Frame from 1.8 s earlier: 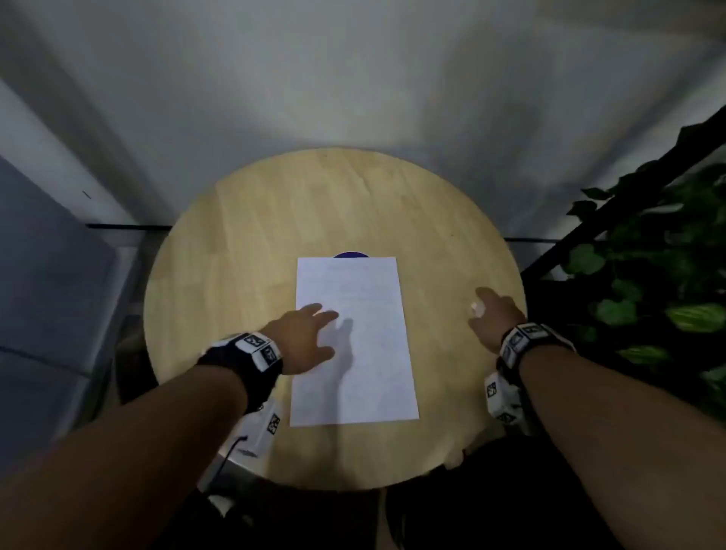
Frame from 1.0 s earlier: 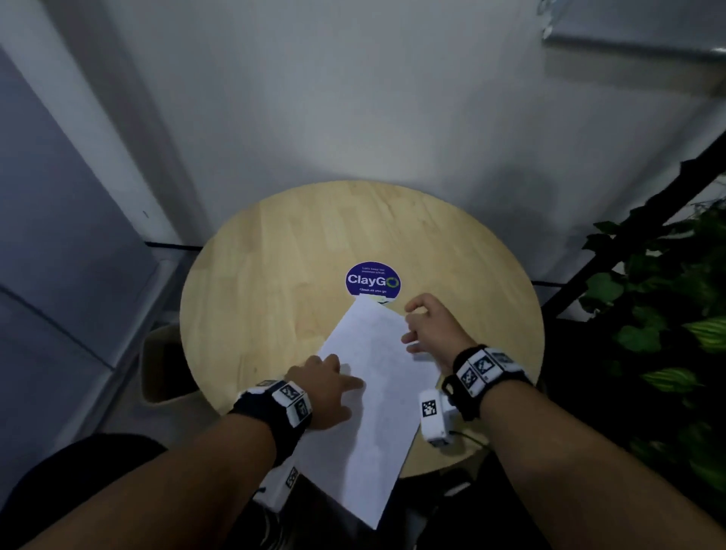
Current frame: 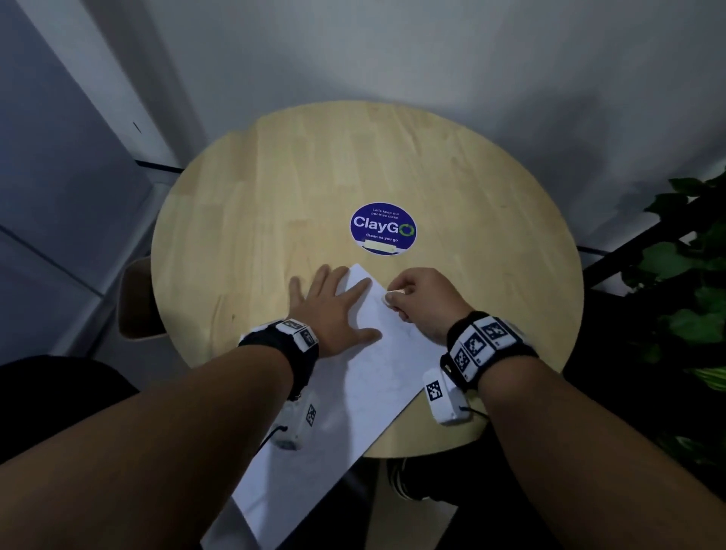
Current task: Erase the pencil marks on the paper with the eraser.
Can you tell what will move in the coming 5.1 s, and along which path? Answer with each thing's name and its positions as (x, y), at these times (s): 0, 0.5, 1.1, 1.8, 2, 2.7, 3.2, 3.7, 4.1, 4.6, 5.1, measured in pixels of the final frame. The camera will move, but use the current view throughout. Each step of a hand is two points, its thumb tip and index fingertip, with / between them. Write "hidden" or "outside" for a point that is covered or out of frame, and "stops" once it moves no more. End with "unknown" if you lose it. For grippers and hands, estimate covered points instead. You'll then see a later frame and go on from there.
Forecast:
small white eraser: (391, 298) (375, 305) (373, 298) (376, 289) (373, 296) (379, 285) (377, 301) (378, 304) (376, 309) (379, 287) (374, 307)
right hand: (387, 295)/(390, 296) (373, 294)/(375, 297) (373, 289)/(374, 293) (377, 277)/(377, 282) (374, 285)/(374, 291) (382, 272)/(381, 278) (378, 291)/(377, 297) (379, 294)/(380, 299) (376, 296)/(375, 301) (379, 274)/(382, 279) (375, 290)/(375, 297)

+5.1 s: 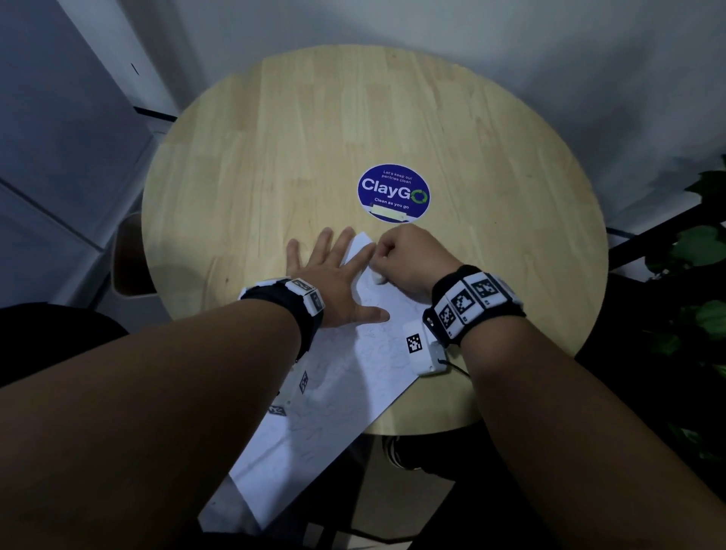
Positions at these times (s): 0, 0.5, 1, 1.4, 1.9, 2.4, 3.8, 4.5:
small white eraser: (378, 278) (402, 254) (387, 281) (384, 267) (387, 283) (384, 264) (390, 284) (390, 283)
left hand: (391, 312)/(373, 241) (392, 296)/(372, 243) (401, 306)/(375, 239) stops
right hand: (380, 260)/(379, 268) (403, 241)/(407, 248) (390, 271)/(389, 273) (387, 257)/(389, 259) (390, 272)/(390, 273) (387, 250)/(387, 254) (393, 275)/(393, 276) (394, 268)/(392, 273)

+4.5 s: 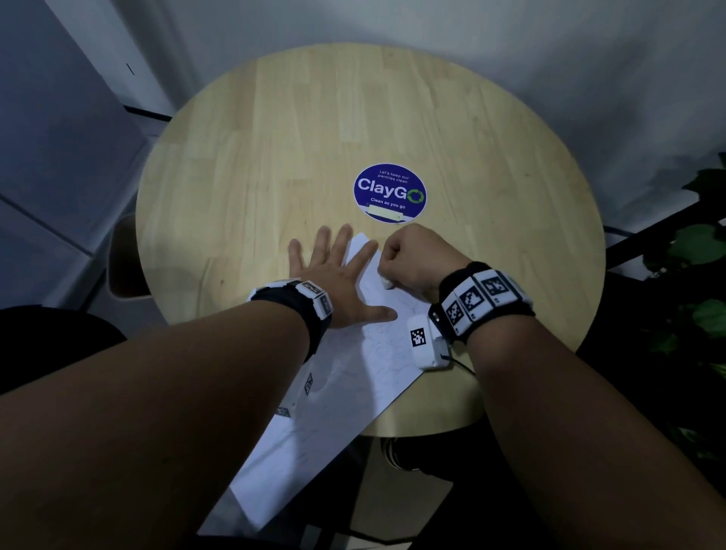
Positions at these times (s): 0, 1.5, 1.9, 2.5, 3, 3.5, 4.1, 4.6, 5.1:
small white eraser: (387, 284) (378, 275) (377, 271) (376, 265) (376, 267) (383, 263) (401, 266) (387, 276) (387, 292)
right hand: (390, 268)/(388, 273) (381, 261)/(381, 269) (414, 243)/(416, 249) (376, 249)/(376, 257) (378, 246)/(376, 254) (386, 248)/(380, 256) (402, 248)/(403, 259) (389, 260)/(384, 269) (392, 278)/(389, 284)

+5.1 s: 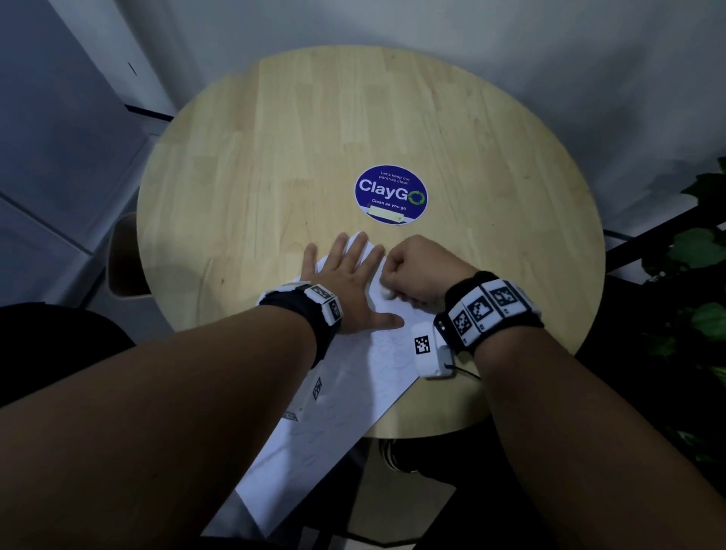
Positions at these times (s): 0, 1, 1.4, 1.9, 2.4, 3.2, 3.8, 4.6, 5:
small white eraser: (388, 293) (393, 285) (393, 267) (399, 289) (395, 272) (401, 284) (399, 282) (387, 272) (389, 275)
right hand: (393, 279)/(390, 285) (394, 271)/(392, 280) (394, 253)/(393, 262) (401, 276)/(400, 282) (396, 260)/(395, 265) (404, 267)/(400, 275) (400, 268)/(396, 276) (387, 258)/(387, 264) (392, 263)/(393, 270)

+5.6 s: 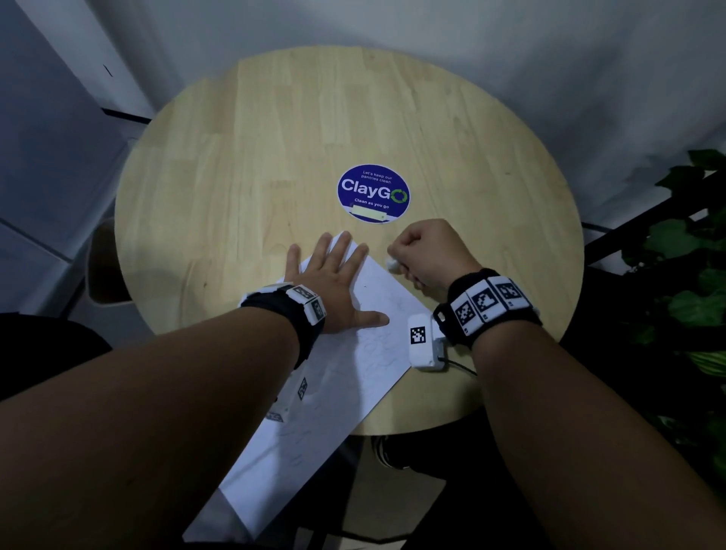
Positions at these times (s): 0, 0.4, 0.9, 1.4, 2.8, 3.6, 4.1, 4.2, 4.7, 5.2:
small white eraser: (392, 264) (381, 290) (372, 274) (381, 289) (347, 277) (347, 279) (352, 281) (353, 270) (354, 285) (358, 278)
left hand: (389, 315)/(362, 244) (389, 314)/(363, 243) (388, 314)/(362, 243) (389, 314)/(362, 244) (348, 346)/(363, 282) (348, 346)/(363, 283) (347, 354)/(365, 288) (347, 353)/(366, 288) (347, 359)/(366, 289) (346, 361)/(367, 290)
right hand: (395, 251)/(397, 261) (382, 278)/(380, 281) (372, 262)/(371, 268) (382, 274)/(382, 286) (350, 266)/(350, 271) (351, 262)/(348, 270) (355, 265)/(351, 273) (357, 257)/(353, 266) (354, 267)/(350, 275) (359, 263)/(356, 273)

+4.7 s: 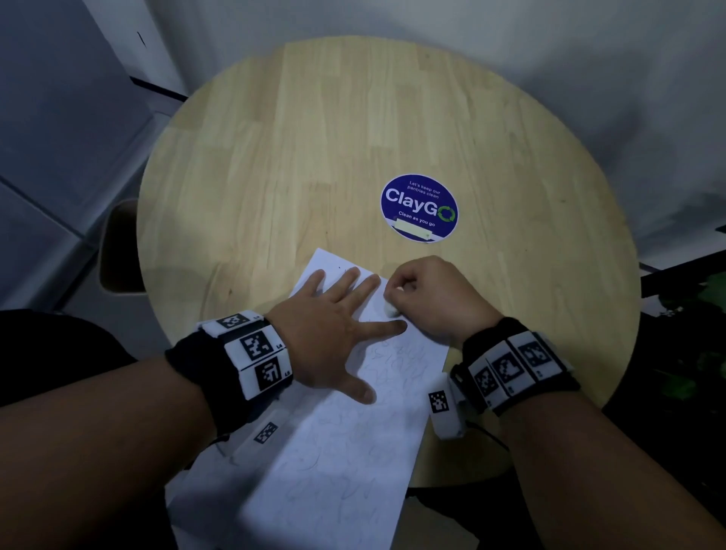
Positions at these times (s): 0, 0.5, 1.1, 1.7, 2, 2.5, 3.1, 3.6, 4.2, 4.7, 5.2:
white sheet of paper with pencil marks: (329, 406) (327, 406) (314, 400) stops
small white eraser: (391, 310) (397, 302) (393, 292) (388, 307) (381, 303) (385, 289) (394, 295) (396, 319) (396, 312) (397, 290) (404, 318)
left hand: (379, 395)/(405, 316) (377, 396)/(406, 317) (391, 381)/(407, 311) (383, 397)/(411, 319) (385, 404)/(413, 319) (384, 405)/(412, 317) (388, 382)/(413, 320) (385, 398)/(413, 322) stops
right hand: (394, 289)/(389, 299) (400, 286)/(396, 297) (394, 277)/(395, 283) (388, 291)/(388, 298) (379, 285)/(383, 293) (383, 273)/(388, 280) (395, 285)/(395, 289) (398, 303)/(394, 312) (397, 293)/(396, 302) (399, 279)/(397, 288) (406, 300)/(403, 310)

